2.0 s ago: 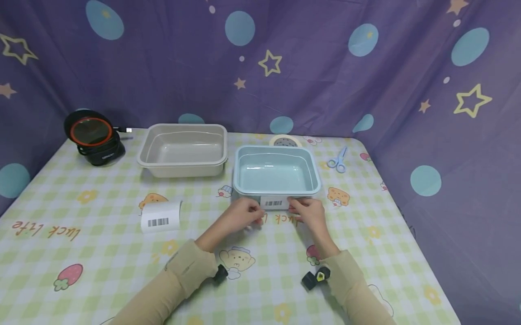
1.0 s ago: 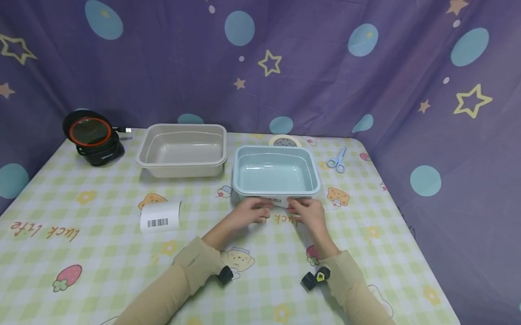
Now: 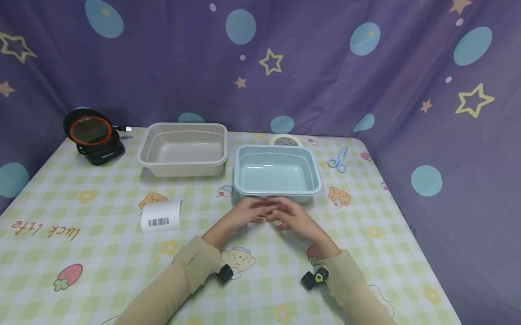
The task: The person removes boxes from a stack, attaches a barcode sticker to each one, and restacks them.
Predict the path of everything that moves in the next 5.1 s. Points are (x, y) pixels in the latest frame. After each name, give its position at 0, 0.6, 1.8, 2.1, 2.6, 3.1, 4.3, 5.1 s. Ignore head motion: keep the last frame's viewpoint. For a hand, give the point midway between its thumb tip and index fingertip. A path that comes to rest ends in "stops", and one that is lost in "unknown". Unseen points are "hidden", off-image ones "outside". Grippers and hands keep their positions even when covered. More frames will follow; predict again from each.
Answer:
left hand: (264, 205) (263, 206) (264, 206) (260, 208) (263, 203) (258, 206) (187, 191) (135, 214)
right hand: (263, 206) (266, 204) (275, 203) (279, 204) (277, 200) (281, 203) (253, 215) (236, 217)

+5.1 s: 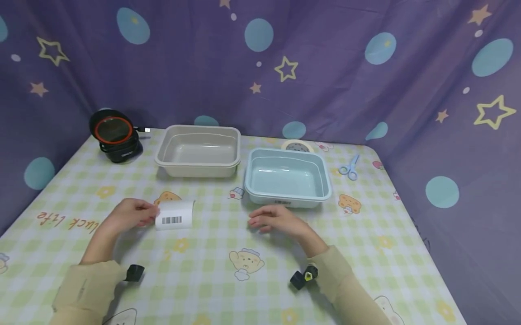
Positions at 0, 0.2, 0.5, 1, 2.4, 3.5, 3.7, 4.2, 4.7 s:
white barcode sticker: (173, 219) (172, 219) (176, 217) (208, 203) (261, 182) hidden hidden hidden hidden
translucent sticker backing paper: (175, 214) (175, 214) (177, 212) (210, 193) (261, 179) (256, 192) stops
left hand: (150, 211) (152, 213) (158, 208) (188, 193) (236, 194) (250, 195) stops
right hand: (246, 218) (245, 218) (242, 216) (239, 205) (272, 180) (252, 194) stops

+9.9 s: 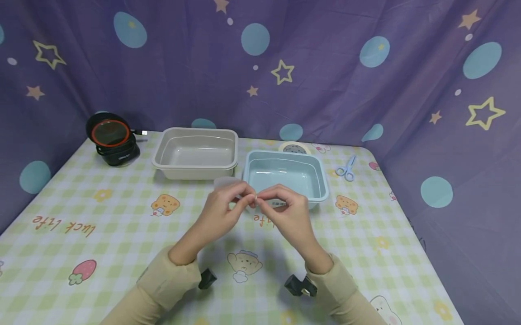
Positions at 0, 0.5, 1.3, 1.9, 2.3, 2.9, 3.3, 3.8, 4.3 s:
white barcode sticker: hidden hidden hidden (264, 194) (270, 185) (287, 172) (295, 168) (311, 159) (306, 161)
translucent sticker backing paper: (225, 182) (225, 182) (225, 182) (241, 182) (251, 179) (261, 172) (258, 166) (244, 192) (244, 222)
left hand: (251, 200) (250, 201) (252, 201) (248, 199) (245, 196) (239, 190) (232, 185) (226, 180) (239, 208)
right hand: (249, 200) (249, 200) (252, 199) (265, 190) (280, 181) (297, 172) (309, 168) (325, 162) (320, 163)

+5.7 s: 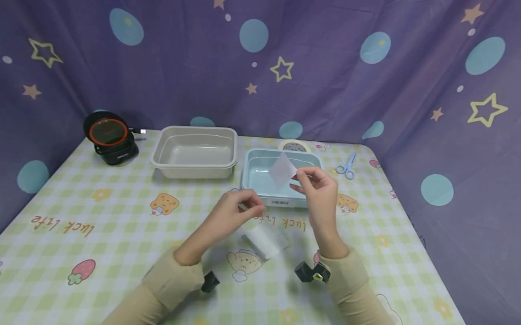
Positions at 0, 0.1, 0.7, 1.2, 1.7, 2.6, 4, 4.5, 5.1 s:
white barcode sticker: (282, 171) (275, 175) (257, 194) (252, 187) (252, 179) (217, 189) (195, 183) (195, 181) (197, 178)
left hand: (258, 210) (256, 204) (250, 193) (245, 193) (237, 189) (196, 195) (174, 186) (175, 184) (178, 183)
right hand: (290, 172) (283, 175) (255, 193) (252, 193) (258, 181) (226, 196) (205, 190) (201, 189) (204, 184)

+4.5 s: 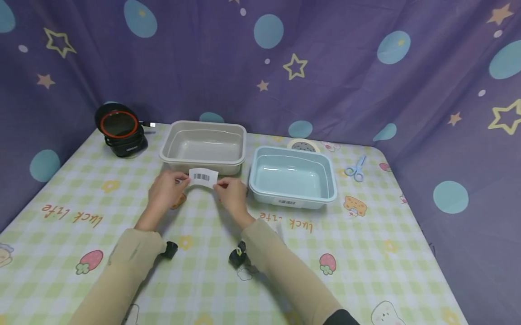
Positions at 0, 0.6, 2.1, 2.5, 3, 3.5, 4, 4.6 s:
white barcode sticker: (203, 177) (205, 175) (206, 171) (208, 171) (205, 171) (206, 171) stops
left hand: (183, 180) (186, 178) (184, 175) (196, 172) (188, 171) (192, 168) (190, 170) (184, 171)
right hand: (208, 185) (211, 181) (212, 174) (214, 174) (206, 174) (205, 176) (207, 171) (213, 174)

